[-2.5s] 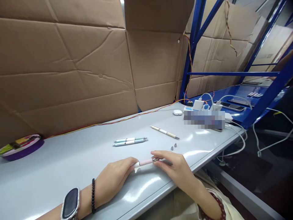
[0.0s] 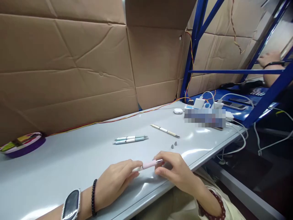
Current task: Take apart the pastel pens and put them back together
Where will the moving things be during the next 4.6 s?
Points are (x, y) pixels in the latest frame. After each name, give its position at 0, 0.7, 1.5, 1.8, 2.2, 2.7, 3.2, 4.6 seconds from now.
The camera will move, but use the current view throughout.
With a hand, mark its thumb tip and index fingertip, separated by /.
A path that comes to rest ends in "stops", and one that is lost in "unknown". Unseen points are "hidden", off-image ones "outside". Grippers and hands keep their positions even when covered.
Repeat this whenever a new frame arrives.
pink and white pen: (141, 167) (146, 181) (160, 145) (166, 131) (161, 136) stops
blue and white pen: (130, 141) (130, 141) (130, 141) (130, 141) (133, 140) (133, 144) (132, 153) (133, 158)
left hand: (136, 172)/(142, 168) outside/(141, 204) (133, 173)/(142, 160) (131, 159)/(136, 143) (131, 158)/(134, 142) (133, 166)/(137, 144) (131, 160)/(137, 151) (132, 159)/(132, 160)
right hand: (153, 170)/(153, 167) (157, 161)/(155, 161) (181, 142)/(178, 141) (175, 135)/(173, 133) (171, 139)/(169, 137) (170, 144)/(167, 145) (166, 147)/(166, 145) (167, 147)/(165, 147)

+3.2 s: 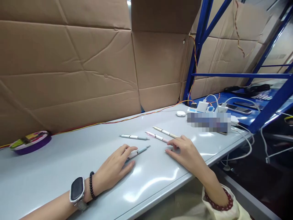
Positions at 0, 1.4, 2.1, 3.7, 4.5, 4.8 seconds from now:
blue and white pen: (134, 154) (134, 159) (134, 159) (134, 162) stops
left hand: (133, 161)/(138, 152) (134, 160)/(134, 161) (134, 161)/(134, 162) (86, 82)/(136, 137) (173, 109)/(148, 148) (155, 167)/(146, 164)

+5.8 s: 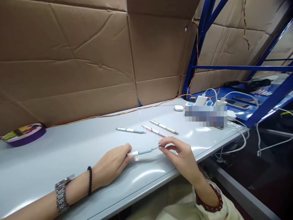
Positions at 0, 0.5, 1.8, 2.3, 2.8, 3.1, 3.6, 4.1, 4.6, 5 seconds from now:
blue and white pen: (134, 153) (134, 155) (138, 129) (156, 141) (160, 149) (159, 152) (159, 155) stops
silver cone pen tip: (160, 145) (157, 151) hidden hidden (167, 147) (166, 149) (167, 150) (166, 150) (168, 152) hidden
left hand: (132, 155)/(127, 159) (133, 156)/(128, 159) (140, 148)/(137, 162) (151, 160)/(149, 169) (151, 154)/(151, 162) (152, 156)/(149, 166) (153, 158)/(149, 167) (151, 157)/(149, 165) (152, 158)/(150, 164) (153, 159)/(151, 166)
right hand: (162, 148)/(160, 147) (159, 153)/(156, 151) unknown

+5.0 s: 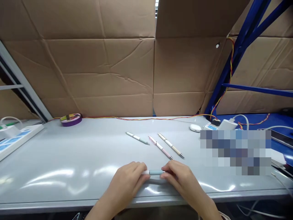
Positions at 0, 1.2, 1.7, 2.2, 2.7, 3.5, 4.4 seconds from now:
blue and white pen: (146, 172) hidden hidden (146, 171) (149, 174) (135, 165) (138, 165)
silver cone pen tip: hidden hidden hidden (165, 170) (169, 176) (159, 165) (157, 171)

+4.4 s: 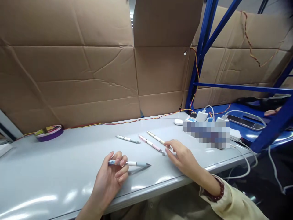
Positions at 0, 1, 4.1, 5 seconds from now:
blue and white pen: (130, 163) (117, 148) stops
silver cone pen tip: (149, 165) (151, 155) stops
silver cone pen tip: (163, 154) (163, 154) (163, 154) (161, 147)
left hand: (118, 154)/(116, 166) (130, 143)/(133, 139) (139, 158)/(144, 154) (131, 137)/(134, 137)
right hand: (167, 151)/(163, 149) (166, 154)/(162, 155) (167, 152)/(161, 147) (162, 149)/(159, 147)

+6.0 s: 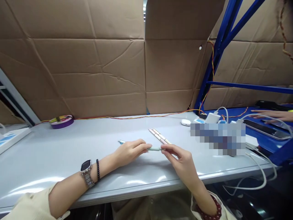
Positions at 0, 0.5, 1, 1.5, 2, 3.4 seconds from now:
green and white pen: (146, 149) (147, 151) (147, 150) (147, 150) (146, 149) (117, 131)
silver cone pen tip: (162, 149) (161, 151) hidden hidden hidden (136, 140)
left hand: (146, 150)/(151, 147) (146, 151)/(149, 150) (146, 152)/(148, 151) (146, 151)/(149, 150) (148, 151)/(147, 148) (100, 113)/(107, 128)
right hand: (164, 151)/(160, 148) (162, 150)/(163, 161) (161, 151)/(161, 162) (160, 150)/(162, 161) (160, 153)/(166, 168) (156, 155)/(155, 153)

